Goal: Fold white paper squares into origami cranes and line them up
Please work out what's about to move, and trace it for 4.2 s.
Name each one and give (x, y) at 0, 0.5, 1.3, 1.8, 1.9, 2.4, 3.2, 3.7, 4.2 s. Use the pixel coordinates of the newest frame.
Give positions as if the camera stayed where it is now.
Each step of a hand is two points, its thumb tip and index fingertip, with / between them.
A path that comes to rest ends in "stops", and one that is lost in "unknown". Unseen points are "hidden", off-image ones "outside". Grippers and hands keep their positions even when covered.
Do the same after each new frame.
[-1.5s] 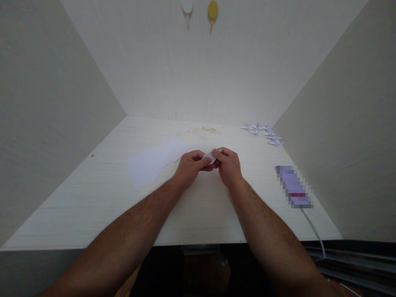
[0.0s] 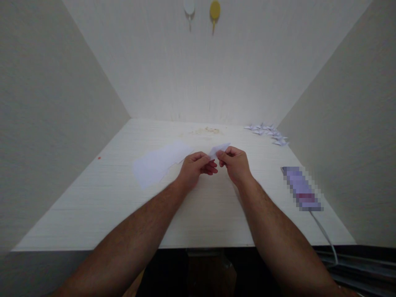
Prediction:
folded white paper square: (216, 151) (211, 153) (209, 154) (209, 154) (209, 154) (211, 155) stops
left hand: (211, 155)/(212, 160) (209, 154)/(207, 148) (211, 155)/(208, 160) (210, 153)/(208, 158) (210, 154)/(208, 159) (213, 157)/(215, 155) (212, 160)/(211, 158) (211, 159)/(209, 158) (213, 159)/(206, 151)
right hand: (217, 153)/(223, 160) (217, 154)/(221, 151) (214, 156)/(215, 155) (210, 160)/(210, 159) (210, 159)/(213, 160) (213, 158)/(217, 152) (214, 160)/(215, 159) (219, 162)/(217, 160) (213, 160)/(220, 156)

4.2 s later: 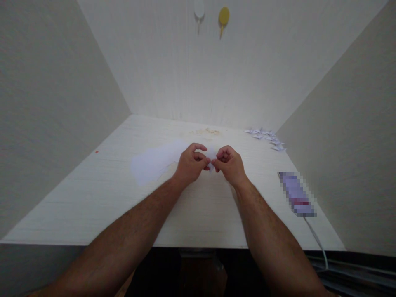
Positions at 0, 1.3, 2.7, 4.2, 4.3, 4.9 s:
left hand: (212, 159)/(206, 151) (209, 160)/(210, 150) (204, 155)/(204, 152) (208, 159)/(207, 150) (208, 158)/(207, 150) (211, 161)/(207, 151)
right hand: (212, 161)/(220, 157) (214, 156)/(217, 156) (210, 163)/(209, 163) stops

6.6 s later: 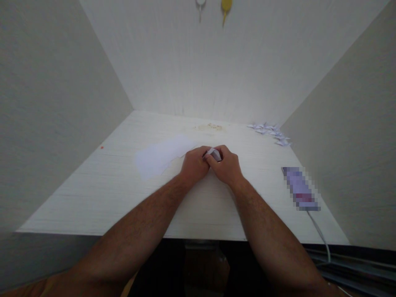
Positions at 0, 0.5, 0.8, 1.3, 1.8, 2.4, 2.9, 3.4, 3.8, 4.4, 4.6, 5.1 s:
left hand: (210, 157)/(215, 152) (208, 154)/(213, 149) (210, 153)/(214, 145) (212, 156)/(219, 147) (213, 154)/(219, 148) (214, 152)/(216, 148) (214, 151)/(215, 150) (214, 154)/(213, 151) (211, 154)/(208, 151) (215, 150)/(212, 153) stops
right hand: (208, 155)/(212, 153) (216, 151)/(216, 154) (218, 150)/(217, 153) (219, 151)/(219, 153) (223, 152)/(220, 150) (217, 160)/(216, 156) (218, 155)/(221, 156) (217, 152)/(222, 146) (215, 153)/(219, 150) (218, 154)/(213, 150) (219, 154)/(214, 151) (212, 152)/(215, 150)

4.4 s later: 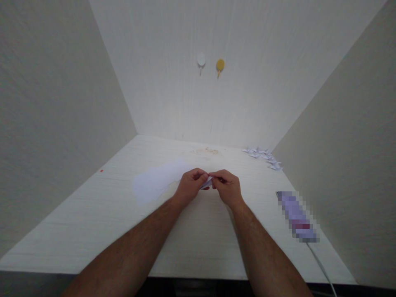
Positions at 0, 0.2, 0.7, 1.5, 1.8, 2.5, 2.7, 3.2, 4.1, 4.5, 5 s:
left hand: (211, 175)/(208, 178) (212, 177)/(208, 179) (211, 177)/(207, 177) (212, 183)/(212, 176) (209, 182)/(212, 174) (212, 178)/(206, 175) (212, 177)/(206, 178) (213, 180)/(207, 182) (213, 179)/(209, 182) (210, 176)/(206, 178) (209, 176)/(207, 176)
right hand: (213, 179)/(209, 175) (215, 179)/(210, 177) (208, 178)/(211, 175) (213, 178)/(213, 175) (214, 176)/(215, 175) (208, 178)/(211, 177) (209, 177)/(213, 178) (212, 174)/(214, 177) (217, 171)/(216, 177) (207, 177)/(211, 179) (208, 176)/(213, 180)

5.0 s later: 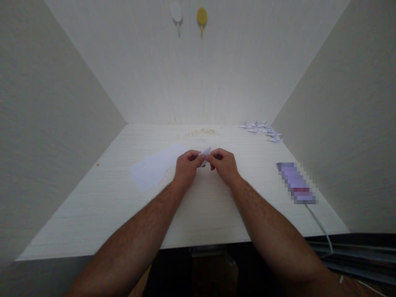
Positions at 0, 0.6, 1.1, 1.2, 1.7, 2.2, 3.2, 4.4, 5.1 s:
left hand: (206, 155)/(204, 157) (209, 156)/(206, 160) (211, 156)/(208, 162) (212, 157)/(208, 163) (211, 159)/(207, 164) (208, 156)/(205, 161) (206, 158)/(205, 159) (209, 162)/(210, 161) (206, 163)/(207, 159)
right hand: (205, 156)/(210, 159) (207, 156)/(212, 160) (204, 158)/(208, 153) (205, 157)/(208, 157) (208, 153)/(210, 159) (207, 156)/(211, 160) (211, 155)/(209, 156) (209, 160)/(209, 159) (206, 165)/(209, 163)

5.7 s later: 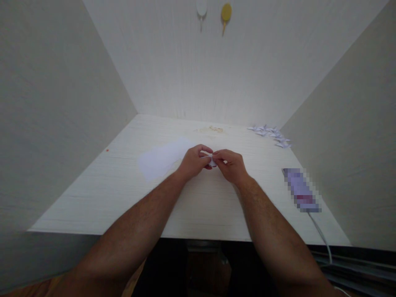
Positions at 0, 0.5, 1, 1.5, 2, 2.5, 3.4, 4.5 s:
left hand: (212, 160)/(212, 153) (212, 158)/(210, 152) (212, 156)/(211, 149) (212, 157)/(209, 149) (214, 158)/(212, 148) (212, 148)/(213, 159) (214, 161)/(212, 162) (216, 156)/(213, 157)
right hand: (216, 159)/(211, 161) (219, 162)/(209, 160) (215, 156)/(215, 153) (212, 157)/(213, 155) (212, 158)/(213, 154) (220, 155)/(217, 156) (215, 159)/(212, 161) (217, 155)/(215, 158)

